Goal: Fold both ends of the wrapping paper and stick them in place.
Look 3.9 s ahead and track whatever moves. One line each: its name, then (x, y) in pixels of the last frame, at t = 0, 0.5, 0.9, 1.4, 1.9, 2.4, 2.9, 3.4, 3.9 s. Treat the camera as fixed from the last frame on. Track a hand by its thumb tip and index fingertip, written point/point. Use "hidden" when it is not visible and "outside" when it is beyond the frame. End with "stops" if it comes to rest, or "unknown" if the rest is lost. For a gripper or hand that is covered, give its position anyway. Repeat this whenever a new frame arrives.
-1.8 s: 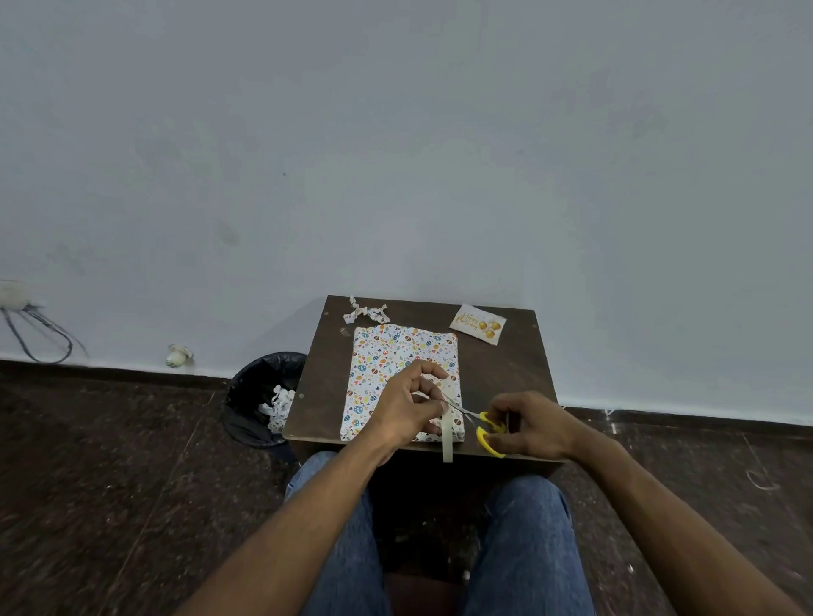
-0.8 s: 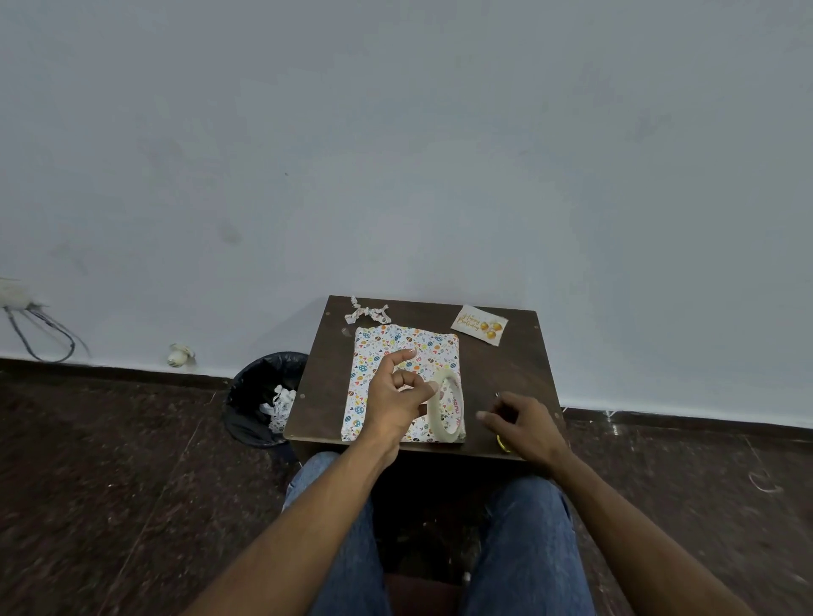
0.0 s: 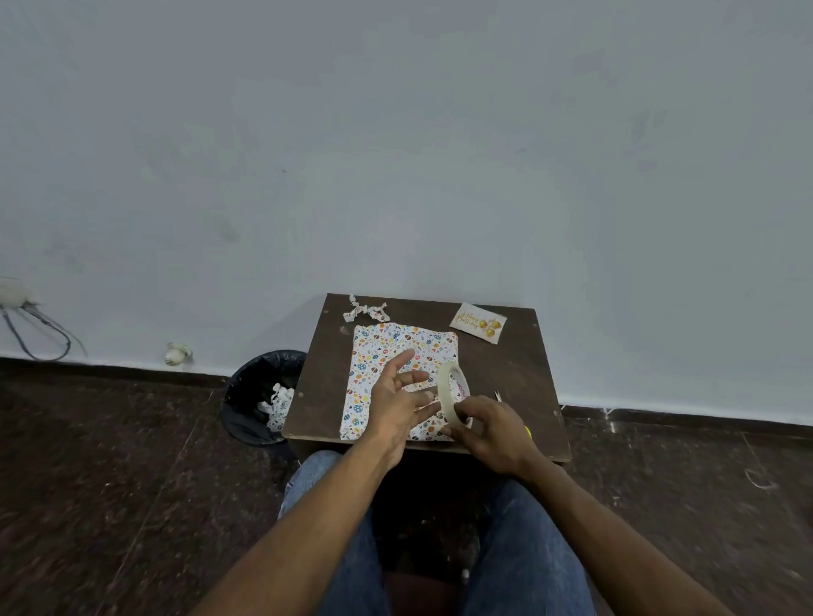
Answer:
roll of clear tape: (452, 395) (509, 387) stops
box in patterned wrapping paper: (401, 377) (401, 377) (401, 377) (401, 377) (401, 377) (404, 383) (392, 381) (380, 378) (377, 378)
left hand: (432, 395)/(417, 353) (414, 416)/(424, 385) (411, 419)/(423, 389) (412, 421)/(424, 393) (369, 412)/(357, 381) (370, 442)/(364, 402) (351, 448)/(360, 412) (338, 451)/(359, 417) (340, 448)/(359, 417)
right hand: (443, 426)/(463, 430) (503, 403)/(498, 382) (491, 399)/(490, 391) (427, 398)/(427, 407) (462, 405)/(461, 411) (458, 412)/(458, 415) (372, 446)/(374, 455) (359, 443)/(358, 454) (357, 440)/(360, 454)

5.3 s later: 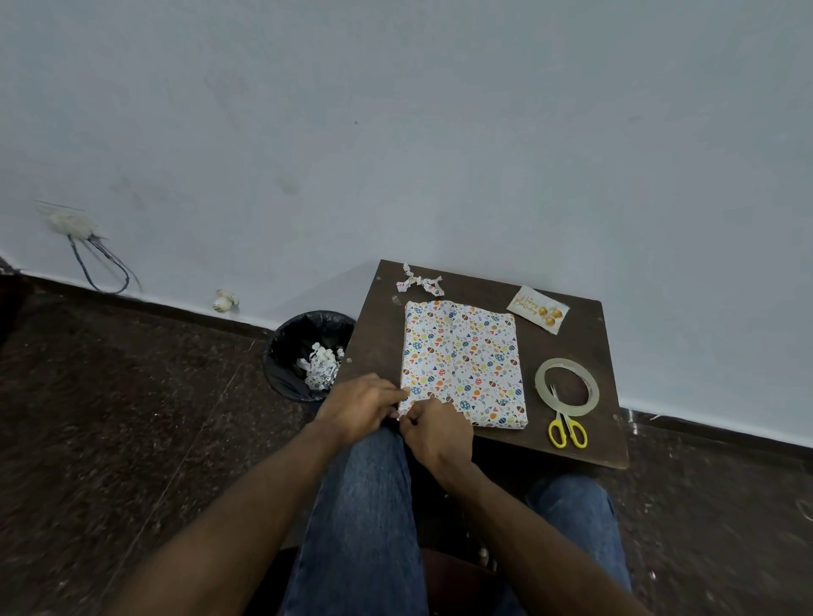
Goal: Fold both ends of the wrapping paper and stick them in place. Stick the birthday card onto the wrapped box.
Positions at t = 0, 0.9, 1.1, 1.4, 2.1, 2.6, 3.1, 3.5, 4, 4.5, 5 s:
left hand: (393, 408)/(407, 391) (392, 407)/(401, 395) (393, 406)/(403, 395) (397, 401)/(404, 394) (396, 411)/(406, 393) (405, 386)/(410, 382) (427, 380)/(424, 370) (423, 374)/(404, 331) (451, 337)/(409, 316) (436, 327)/(418, 316) (415, 318)/(397, 297)
right hand: (405, 411)/(410, 424) (403, 407)/(414, 417) (406, 405)/(416, 411) (408, 404)/(430, 405) (420, 404)/(437, 405) (499, 367)/(507, 356) (492, 382)/(514, 354) (501, 342)/(516, 335) (500, 349)/(527, 340) (509, 334)/(533, 335) (530, 338)/(542, 325)

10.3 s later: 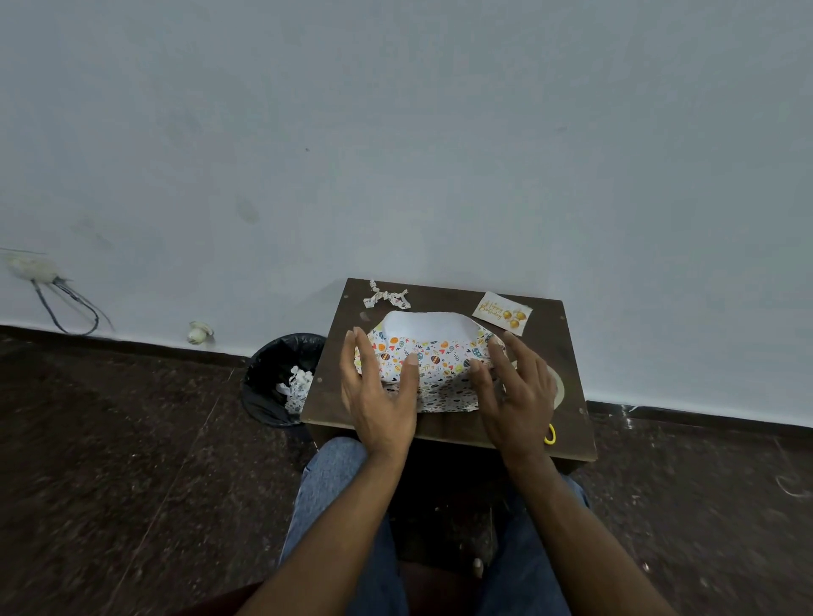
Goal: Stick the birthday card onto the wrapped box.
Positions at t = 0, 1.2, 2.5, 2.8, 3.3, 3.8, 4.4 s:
left hand: (413, 351)/(359, 327) (380, 352)/(386, 336) (375, 352)/(389, 339) (387, 363)/(391, 343) (384, 358)/(389, 339) (429, 332)/(433, 324) (425, 360)/(445, 326)
right hand: (476, 360)/(490, 344) (492, 342)/(488, 341) (492, 346)/(477, 339) (492, 343)/(478, 337) (490, 341)/(476, 333) (493, 343)/(476, 337) (490, 342)/(480, 323)

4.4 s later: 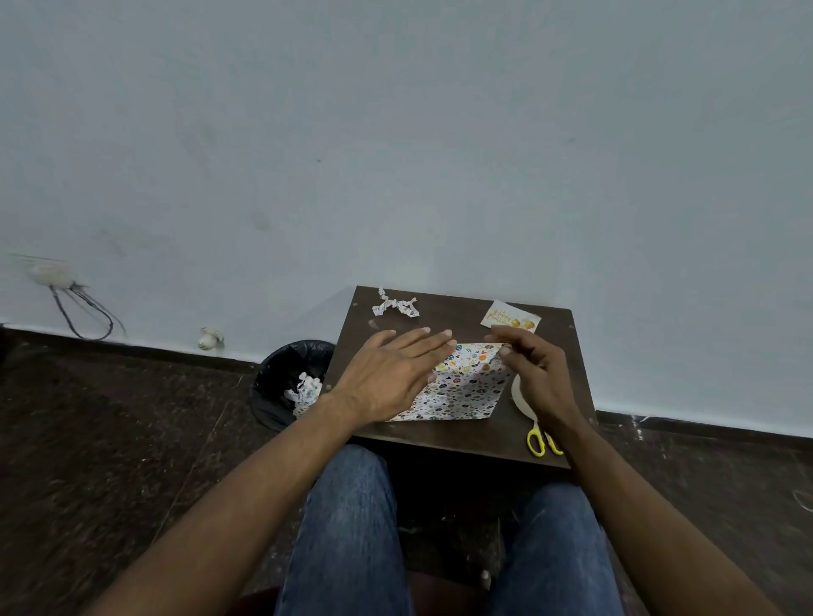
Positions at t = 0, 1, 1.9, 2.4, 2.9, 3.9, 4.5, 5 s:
left hand: (434, 369)/(454, 335) (441, 353)/(438, 337) (437, 343)/(438, 342) (423, 360)/(438, 347) (417, 377)/(426, 354) (420, 374)/(424, 351) (399, 375)/(406, 349) (399, 374)/(405, 350)
right hand: (499, 351)/(489, 332) (480, 351)/(484, 351) (475, 343)/(483, 342) (481, 361)/(475, 347) (473, 364)/(474, 349) (497, 352)/(490, 346) (496, 356)/(494, 345) (491, 333)/(485, 342)

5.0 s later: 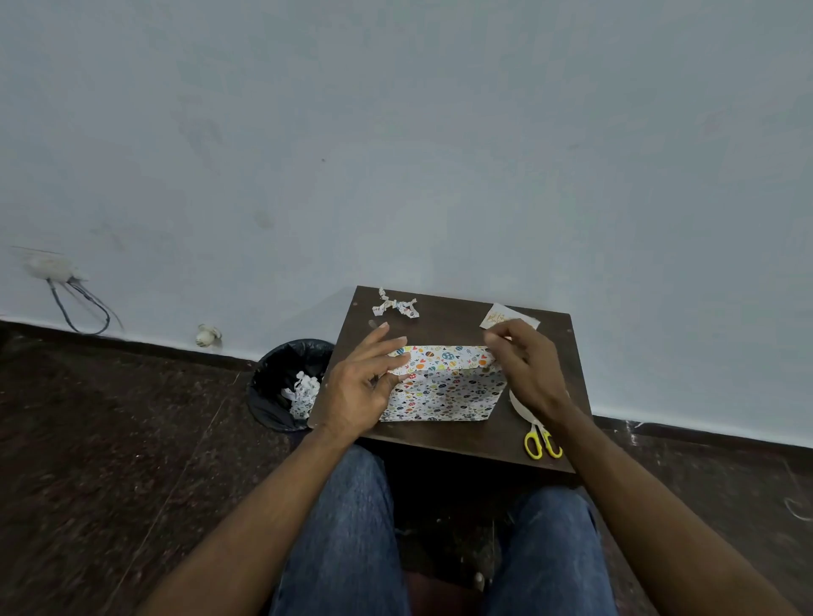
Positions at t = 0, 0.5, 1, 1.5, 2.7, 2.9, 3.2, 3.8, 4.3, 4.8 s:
left hand: (399, 374)/(406, 350) (405, 348)/(407, 342) (416, 377)/(415, 337) (412, 366)/(415, 345) (385, 364)/(394, 348) (379, 366)/(393, 352) (376, 363)/(393, 355) (421, 365)/(406, 334) (432, 362)/(425, 349) (432, 363)/(434, 352)
right hand: (492, 335)/(486, 344) (451, 359)/(438, 338) (450, 377)/(450, 324) (455, 355)/(463, 342) (458, 351)/(460, 349) (467, 356)/(460, 345) (482, 367)/(461, 361) (472, 354)/(465, 337) (477, 361)/(473, 351) (483, 354)/(475, 348)

